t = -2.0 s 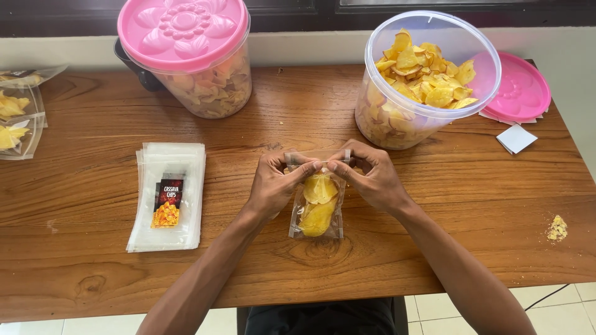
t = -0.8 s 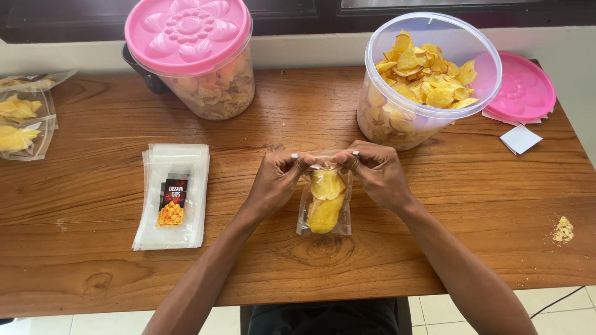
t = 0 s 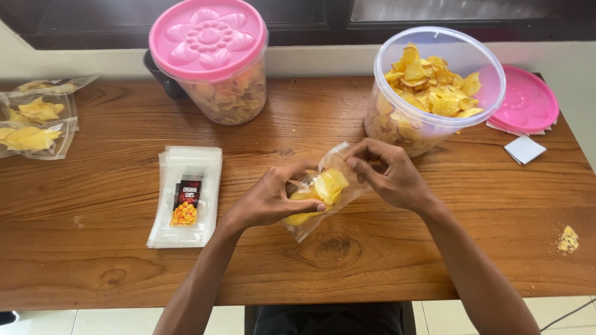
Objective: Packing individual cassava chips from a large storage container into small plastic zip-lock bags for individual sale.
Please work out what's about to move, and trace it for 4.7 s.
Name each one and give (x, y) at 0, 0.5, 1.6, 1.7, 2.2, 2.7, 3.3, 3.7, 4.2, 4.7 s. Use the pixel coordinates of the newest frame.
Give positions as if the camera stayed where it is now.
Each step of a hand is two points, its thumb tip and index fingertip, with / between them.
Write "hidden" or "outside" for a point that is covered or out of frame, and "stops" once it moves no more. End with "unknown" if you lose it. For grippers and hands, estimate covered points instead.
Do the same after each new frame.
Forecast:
clear zip bag filled with chips: (319, 193) (227, 150) (26, 172) stops
clear zip bag with cassava chips label: (186, 198) (186, 198) (186, 198) (194, 189) (212, 187) (305, 151) (315, 155) (302, 155) (312, 156) (327, 154)
left hand: (322, 206)/(324, 167) (151, 224)/(153, 220) (197, 238)/(192, 224) (205, 234)/(199, 223) (210, 228)/(210, 223) (313, 161)/(316, 158) (336, 167)/(336, 174) (338, 173)/(335, 184) (335, 171)/(330, 186) (356, 198)/(345, 203)
right hand: (346, 159)/(343, 164) (227, 138)/(227, 141) (116, 149)/(118, 147) (155, 145)/(154, 144) (223, 150)/(222, 143) (341, 167)/(335, 168) (336, 181)/(337, 157) (342, 177)/(339, 174) (351, 163)/(344, 175) (335, 173)/(334, 152)

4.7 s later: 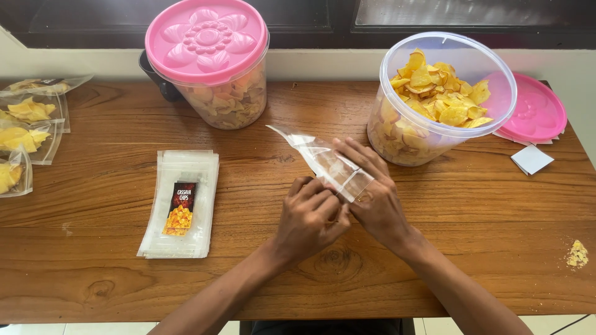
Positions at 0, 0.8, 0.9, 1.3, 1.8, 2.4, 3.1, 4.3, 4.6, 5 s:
clear zip bag with cassava chips label: (321, 163) (306, 172) (302, 178) (345, 158) (339, 251) (344, 242) (329, 216) (329, 218) (330, 220) (328, 227)
pale yellow jagged cassava chips: hidden hidden hidden hidden hidden hidden (424, 72) (454, 48) (402, 144) (361, 197)
left hand: (350, 209)/(339, 214) (342, 215)/(333, 161) (345, 216)/(333, 153) (247, 168)/(269, 121) (350, 201)/(388, 241) (347, 204)/(385, 222) (310, 184)/(358, 192) (308, 187)/(359, 194) (314, 189)/(363, 204) (323, 193)/(370, 201)
right hand: (329, 183)/(327, 162) (352, 170)/(325, 178) (352, 175)/(327, 189) (387, 160)/(363, 176) (362, 229)/(366, 236) (368, 215)/(362, 220) (413, 80)/(415, 63) (453, 61)/(458, 49) (428, 151)/(417, 136) (369, 199)/(372, 195)

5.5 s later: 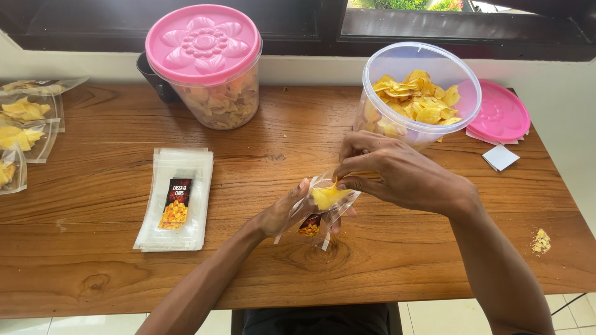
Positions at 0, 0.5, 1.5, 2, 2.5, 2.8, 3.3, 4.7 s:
clear zip bag with cassava chips label: (316, 212) (315, 210) (334, 190) (334, 202) (330, 201) (330, 200) (330, 198) (320, 199)
pale yellow jagged cassava chips: (328, 196) (318, 203) (333, 186) (332, 198) (329, 196) (330, 195) (330, 194) hidden
round brown-edged cassava chips: hidden hidden hidden (396, 98) (403, 90) (408, 72) (349, 159) (326, 185)
left hand: (308, 182)/(350, 177) (304, 180)/(352, 188) (308, 165)/(361, 164) (308, 179)/(358, 176) (304, 178)/(356, 177) (307, 172)/(358, 180) (314, 173)/(356, 178) (303, 169)/(351, 171)
right hand: (339, 187)/(334, 184) (343, 209)/(325, 201) (406, 91)/(400, 90) (399, 91)/(395, 82) (408, 75)/(405, 77) (418, 64)/(417, 63) (357, 154)/(356, 145) (350, 177)/(328, 166)

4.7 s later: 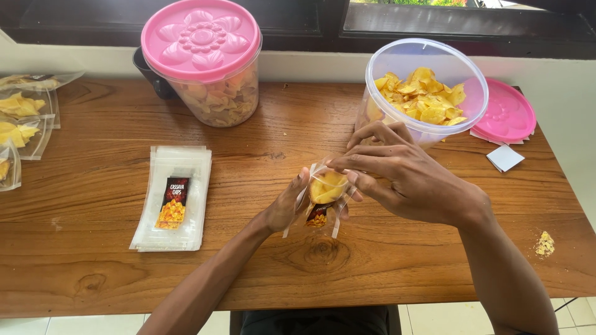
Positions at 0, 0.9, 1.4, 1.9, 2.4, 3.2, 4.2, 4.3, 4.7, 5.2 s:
clear zip bag with cassava chips label: (320, 201) (326, 212) (330, 203) (329, 202) (329, 203) (328, 207) (323, 197) (322, 196) (319, 195) (328, 200)
round brown-edged cassava chips: (327, 188) (319, 218) (324, 209) (323, 208) (323, 209) hidden hidden hidden hidden hidden
curved yellow cassava chip: hidden hidden hidden hidden (430, 105) (343, 184) (321, 190) (321, 188) (318, 188) (328, 194)
curled brown-edged cassava chip: hidden hidden hidden hidden hidden hidden hidden hidden (424, 110) (358, 161)
left hand: (304, 170)/(353, 173) (327, 181)/(350, 202) (314, 171)/(361, 183) (309, 174)/(356, 180) (307, 171)/(357, 179) (321, 186)/(361, 200) (294, 168)/(348, 170) (293, 167)/(347, 171) (289, 168)/(343, 175) (311, 182)/(355, 186)
right hand: (351, 180)/(329, 168) (340, 225)/(362, 217) (432, 92)/(435, 89) (430, 112)/(427, 107) (431, 111)/(432, 104) (346, 194)/(350, 181) (416, 123)/(410, 108) (414, 125)/(411, 110) (417, 115)/(410, 106) (358, 171)/(344, 151)

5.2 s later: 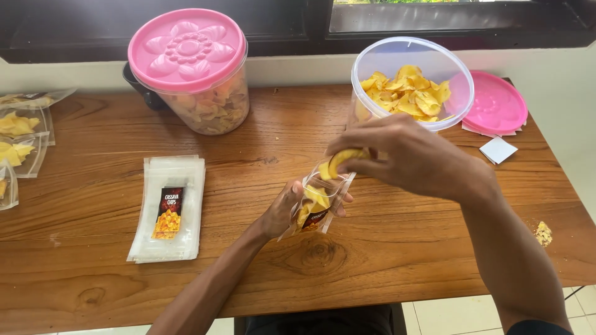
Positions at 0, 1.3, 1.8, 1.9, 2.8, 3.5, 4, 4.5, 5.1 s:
curled brown-edged cassava chip: (342, 162) (309, 201) (313, 202) (314, 204) (323, 202) (319, 202) hidden hidden hidden
long yellow cassava chip: hidden hidden hidden hidden hidden (370, 88) (320, 188) (319, 187) (316, 192)
left hand: (298, 185)/(343, 187) (295, 176)/(339, 169) (289, 165)/(342, 168) (289, 167)/(340, 178) (288, 175)/(340, 181) (287, 173)/(340, 181) (294, 180)/(338, 172) (285, 174)/(341, 184) (292, 176)/(341, 202)
right hand: (342, 172)/(328, 152) (322, 209)/(314, 208) (329, 191)/(318, 189) (329, 194)/(321, 191) (390, 112)/(380, 109) (382, 100)/(383, 82) (326, 172)/(322, 165) (341, 188)/(325, 178) (334, 199)/(325, 189)

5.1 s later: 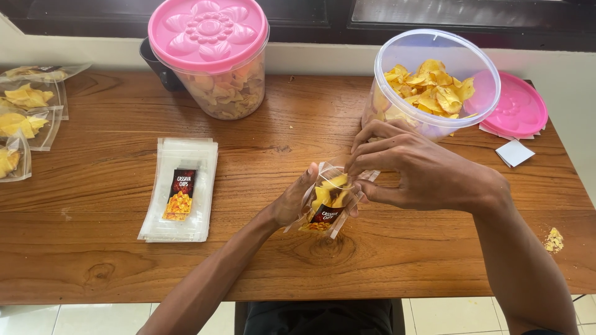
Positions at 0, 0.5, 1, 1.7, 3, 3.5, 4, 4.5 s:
long yellow cassava chip: (336, 182) (324, 188) (324, 191) (338, 192) stops
left hand: (312, 165)/(358, 195) (307, 162)/(358, 186) (312, 162)/(362, 182) (317, 167)/(363, 176) (306, 165)/(356, 172) (306, 167)/(356, 173) (305, 171)/(354, 176) (305, 170)/(352, 177)
right hand: (355, 190)/(346, 180) (350, 197)/(337, 188) (345, 196)/(339, 182) (380, 158)/(366, 146) (412, 118)/(416, 117) (402, 124)/(410, 120) (406, 116)/(406, 114) (402, 117)/(403, 112)

